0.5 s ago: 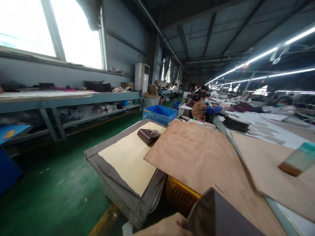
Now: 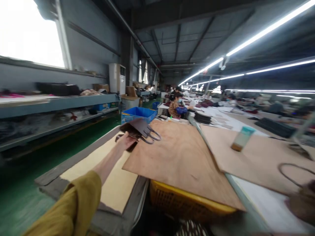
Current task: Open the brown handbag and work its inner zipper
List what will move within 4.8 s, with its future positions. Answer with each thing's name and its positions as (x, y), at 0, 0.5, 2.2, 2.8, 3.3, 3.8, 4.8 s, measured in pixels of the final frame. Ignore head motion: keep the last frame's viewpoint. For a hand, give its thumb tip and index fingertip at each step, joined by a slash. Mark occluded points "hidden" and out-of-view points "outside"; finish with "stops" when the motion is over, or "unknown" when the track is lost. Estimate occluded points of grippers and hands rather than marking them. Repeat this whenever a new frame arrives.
dark brown leather handbag: (154, 160) (132, 135) stops

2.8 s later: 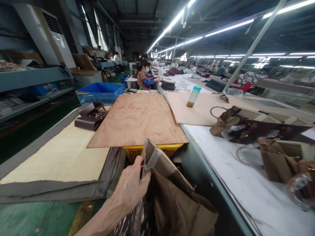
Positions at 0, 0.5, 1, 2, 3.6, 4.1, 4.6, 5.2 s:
tan-brown handbag with plastic-wrapped handles: (175, 197) (170, 191) (165, 186) (159, 188) (166, 194) (158, 185) (154, 185) (160, 184)
left hand: (148, 172)/(147, 169) (155, 191)/(154, 187) (148, 175)/(149, 174) (144, 189)/(142, 186) (145, 189)/(140, 193) (133, 190)/(131, 191) unknown

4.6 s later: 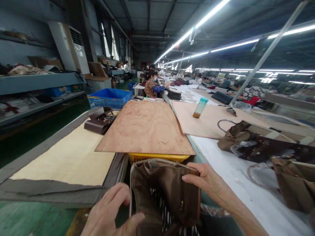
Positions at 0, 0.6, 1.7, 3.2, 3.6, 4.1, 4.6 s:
tan-brown handbag with plastic-wrapped handles: (165, 197) (172, 196) (173, 203) (168, 206) stops
right hand: (185, 177)/(189, 181) (195, 179)/(192, 181) unknown

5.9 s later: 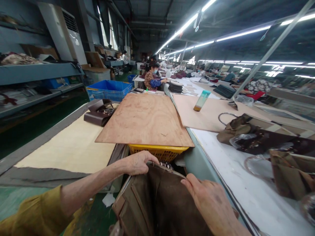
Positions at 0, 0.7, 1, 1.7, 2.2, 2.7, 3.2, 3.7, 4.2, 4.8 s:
tan-brown handbag with plastic-wrapped handles: (160, 203) (163, 202) (165, 202) (166, 200) (168, 199) (168, 200) (168, 200) (166, 198) stops
left hand: (144, 173)/(160, 174) (161, 171)/(168, 173) (164, 171)/(164, 173) (162, 165)/(162, 169) (162, 165)/(163, 169) (162, 166)/(164, 169) (162, 166)/(163, 169) (156, 168)/(162, 160) (155, 167)/(159, 168) (160, 167)/(163, 172)
right hand: (184, 181)/(188, 187) (182, 175)/(188, 182) (183, 175)/(187, 181) (182, 174)/(187, 180) (182, 174)/(184, 178) (178, 171)/(179, 177) (175, 170)/(175, 174) (174, 168)/(172, 172) (170, 168)/(171, 172) (168, 167)/(166, 171)

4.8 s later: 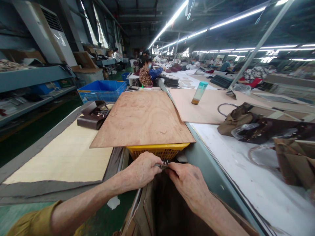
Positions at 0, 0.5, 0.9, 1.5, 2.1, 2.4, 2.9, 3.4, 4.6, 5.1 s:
tan-brown handbag with plastic-wrapped handles: (167, 206) (167, 207) (167, 208) (169, 207) (172, 197) (175, 200) (176, 202) (177, 209) (178, 217) (181, 221)
left hand: (160, 170)/(164, 176) (158, 169)/(163, 176) (159, 169)/(164, 177) (148, 192)/(160, 173) (160, 167)/(173, 166) (171, 170)/(174, 171) (172, 170)/(173, 171) (173, 176)/(175, 178) (159, 185)/(160, 191) (158, 185)/(153, 191)
right hand: (169, 169)/(167, 173) (167, 168)/(164, 172) (165, 168)/(166, 174) (165, 167)/(163, 174) (179, 164)/(182, 170) (182, 166)/(183, 174) (179, 167)/(184, 175) (179, 173)/(185, 180) (178, 177)/(182, 183) (168, 179)/(170, 187)

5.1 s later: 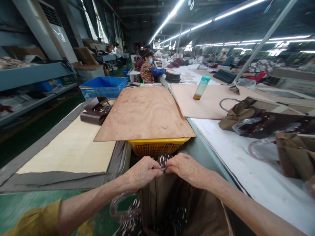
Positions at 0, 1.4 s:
tan-brown handbag with plastic-wrapped handles: (180, 206) (181, 212)
left hand: (159, 174)/(154, 179) (155, 180)/(157, 188)
right hand: (168, 169)/(170, 176) (160, 184)/(160, 185)

